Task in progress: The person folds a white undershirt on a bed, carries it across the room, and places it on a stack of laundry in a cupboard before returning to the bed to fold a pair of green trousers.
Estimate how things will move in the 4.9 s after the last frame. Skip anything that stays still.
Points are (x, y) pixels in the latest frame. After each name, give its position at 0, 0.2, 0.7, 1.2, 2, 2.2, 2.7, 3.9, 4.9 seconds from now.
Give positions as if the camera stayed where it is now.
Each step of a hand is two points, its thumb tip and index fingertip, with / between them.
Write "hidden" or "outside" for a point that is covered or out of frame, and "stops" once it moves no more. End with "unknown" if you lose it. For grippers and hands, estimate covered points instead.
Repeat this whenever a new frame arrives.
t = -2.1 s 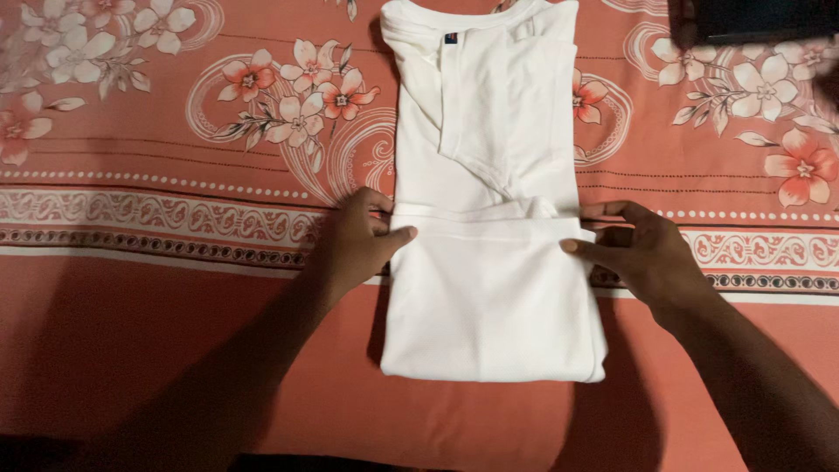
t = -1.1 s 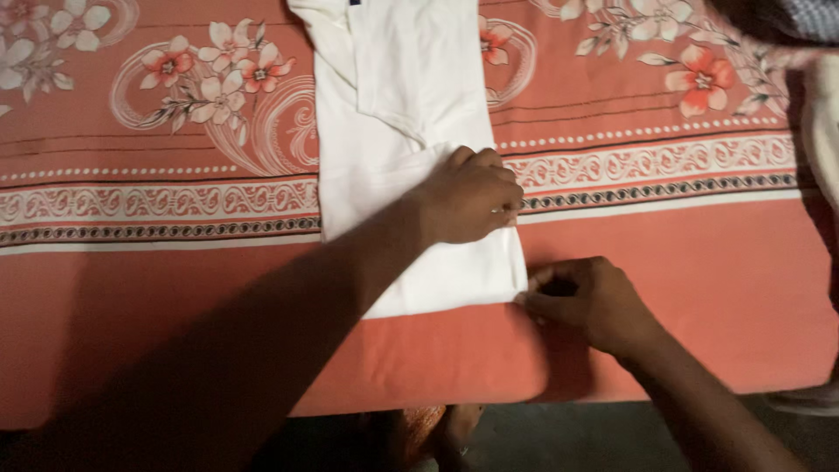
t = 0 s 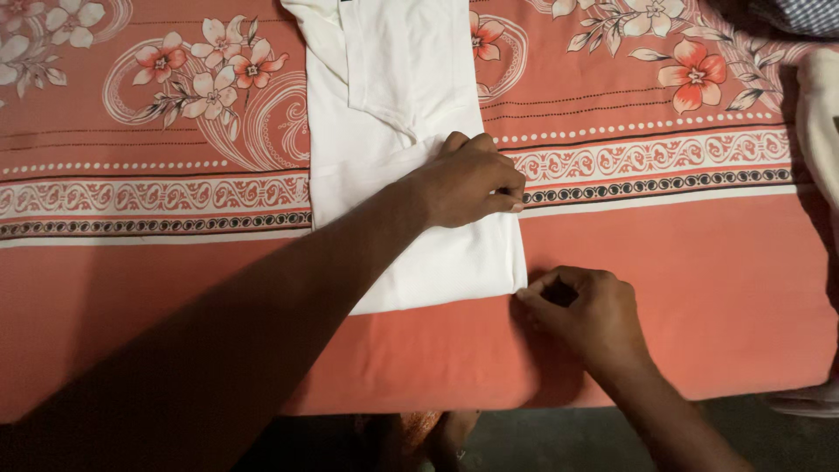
white undershirt: (405, 139) (409, 138) (399, 139) (373, 122) (271, 67) stops
left hand: (519, 213)/(506, 213) (516, 212)/(507, 212) (446, 132)/(442, 114) (341, 168)/(315, 156) (347, 168)/(321, 113) (381, 201)/(361, 133) (386, 216)/(360, 137) (390, 219)/(366, 144) (369, 134)/(323, 45)
right hand: (520, 294)/(535, 298) (532, 299)/(541, 303) (533, 237)/(548, 234) (462, 184)/(486, 193) (444, 177)/(468, 128) (387, 204)/(399, 135) (382, 206)/(394, 135) (395, 216)/(396, 147) (380, 120)/(398, 37)

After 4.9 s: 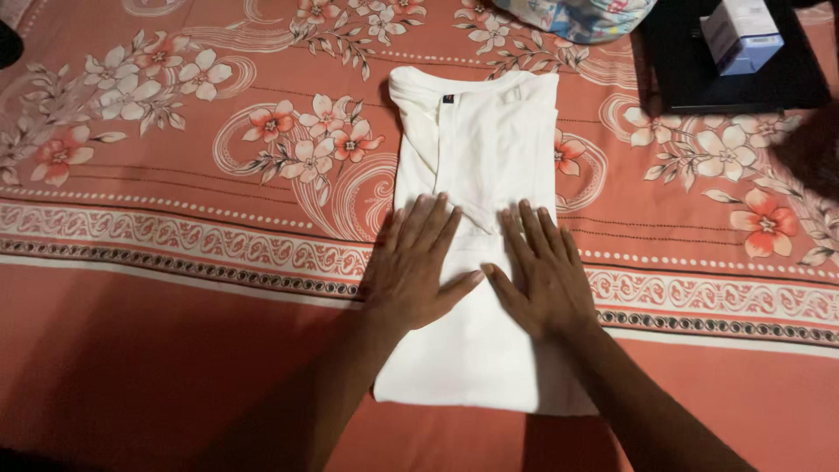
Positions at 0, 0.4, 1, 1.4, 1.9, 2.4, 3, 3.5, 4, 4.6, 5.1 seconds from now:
white undershirt: (477, 233) (477, 233) (477, 233) (477, 233) (466, 171) (462, 168) (459, 163) (490, 259) (498, 315) (507, 328) (508, 335)
left hand: (478, 277)/(452, 208) (472, 259)/(442, 192) (469, 248)/(437, 182) (426, 129)/(377, 104) (416, 115)/(423, 122) (422, 96)/(430, 102) (425, 106)/(433, 103) (448, 210)/(434, 187) (418, 331)/(431, 305) (441, 351)/(450, 329) (427, 341)/(438, 354)
right hand: (488, 266)/(509, 208) (488, 254)/(505, 197) (483, 250)/(503, 194) (522, 171)/(549, 156) (525, 144)/(528, 147) (534, 106)/(523, 111) (553, 112)/(544, 102) (554, 239)/(554, 212) (579, 353)/(559, 336) (593, 341)/(570, 338) (599, 374)/(579, 376)

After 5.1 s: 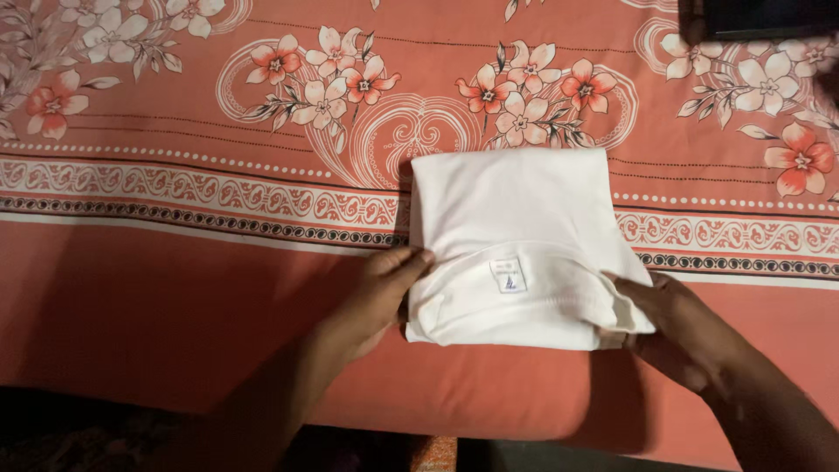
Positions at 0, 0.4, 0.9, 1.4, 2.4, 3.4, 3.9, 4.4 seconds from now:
white undershirt: (515, 246) (509, 259) (511, 259) (505, 253) (481, 252) (481, 252) (485, 259) (485, 261)
left hand: (424, 260)/(438, 272) (437, 285)/(421, 297) (435, 173)/(410, 199) (417, 154)/(409, 187) (456, 189)/(448, 151) (455, 160)/(434, 111) (453, 200)/(427, 158) (473, 214)/(474, 162)
right hand: (618, 279)/(595, 282) (583, 278)/(602, 301) (575, 185)/(588, 211) (572, 167)/(586, 193) (495, 209)/(506, 152) (489, 176)/(504, 120) (537, 179)/(589, 120) (528, 193)/(528, 171)

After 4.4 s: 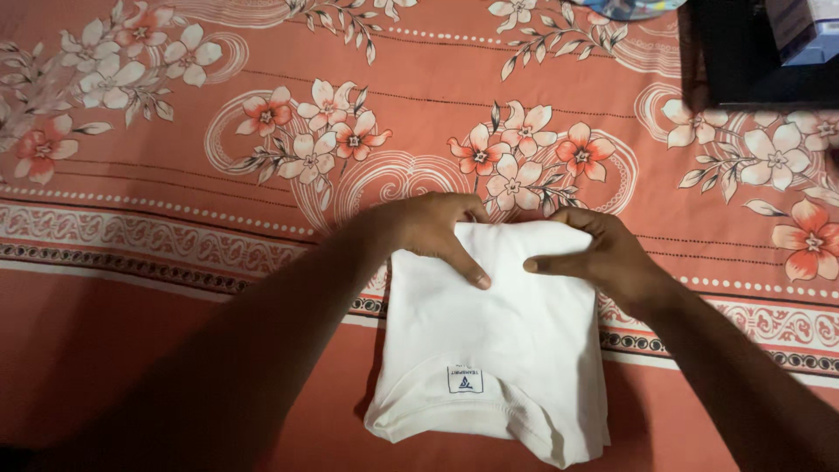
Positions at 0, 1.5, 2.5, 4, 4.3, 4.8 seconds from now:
white undershirt: (490, 334) (501, 214) (494, 228) hidden hidden hidden
left hand: (480, 288)/(481, 233) (462, 225)/(440, 209) (450, 189)/(436, 194) unknown
right hand: (534, 268)/(534, 244) (558, 207)/(576, 191) (549, 225)/(551, 214) unknown

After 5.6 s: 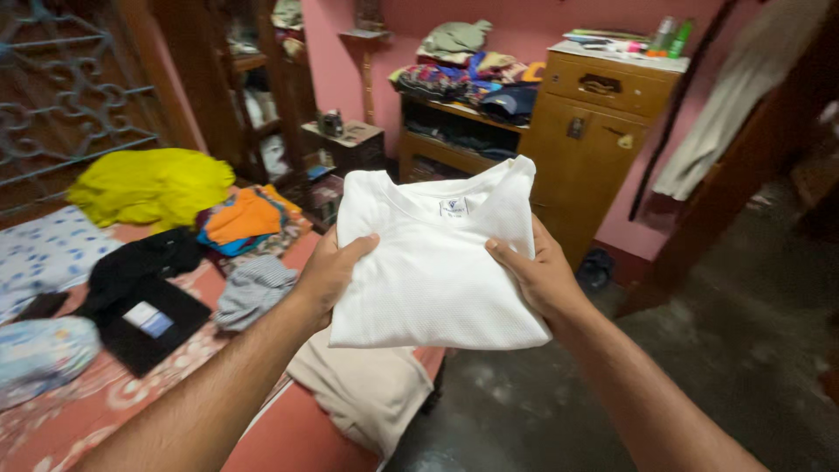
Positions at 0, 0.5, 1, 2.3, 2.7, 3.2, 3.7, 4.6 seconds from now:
white undershirt: (438, 260) (525, 172) (554, 156) (493, 108) (472, 96) (468, 75) (446, 68) (450, 81)
left hand: (376, 236)/(382, 223) (478, 168)/(479, 159) (515, 160)/(513, 155) (469, 119)/(464, 113) (451, 103)/(447, 98) (448, 82)/(443, 79) (433, 77)/(432, 76) (445, 94)/(447, 94)
right hand: (492, 249)/(506, 215) (562, 181)/(574, 167) (580, 172)/(590, 156) (512, 125)/(524, 111) (489, 111)/(500, 101) (483, 87)/(492, 81) (462, 84)/(472, 78) (467, 98)/(477, 93)

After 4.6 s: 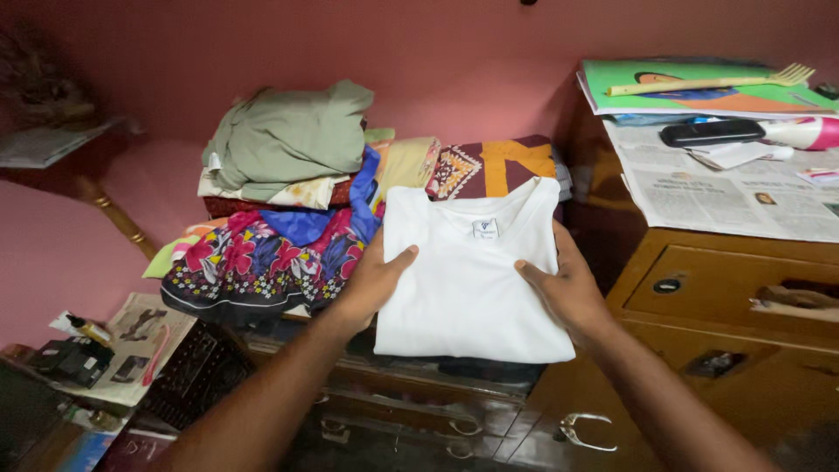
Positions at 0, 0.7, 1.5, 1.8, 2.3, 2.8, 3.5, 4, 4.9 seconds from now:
white undershirt: (472, 275) (464, 204) (469, 221) (452, 209) stops
left hand: (415, 252)/(408, 222) (427, 196)/(420, 177) (432, 217)/(422, 208) (455, 211)/(444, 186) (461, 208)/(458, 182) (462, 206)/(463, 182) (466, 227)/(461, 191) (468, 234)/(461, 192) (467, 201)/(465, 176)
right hand: (517, 265)/(535, 219) (496, 194)/(514, 161) (516, 212)/(532, 180) (480, 209)/(490, 180) (471, 206)/(484, 182) (468, 204)/(472, 180) (469, 217)/(480, 190) (464, 221)/(472, 193) (469, 200)/(475, 175)

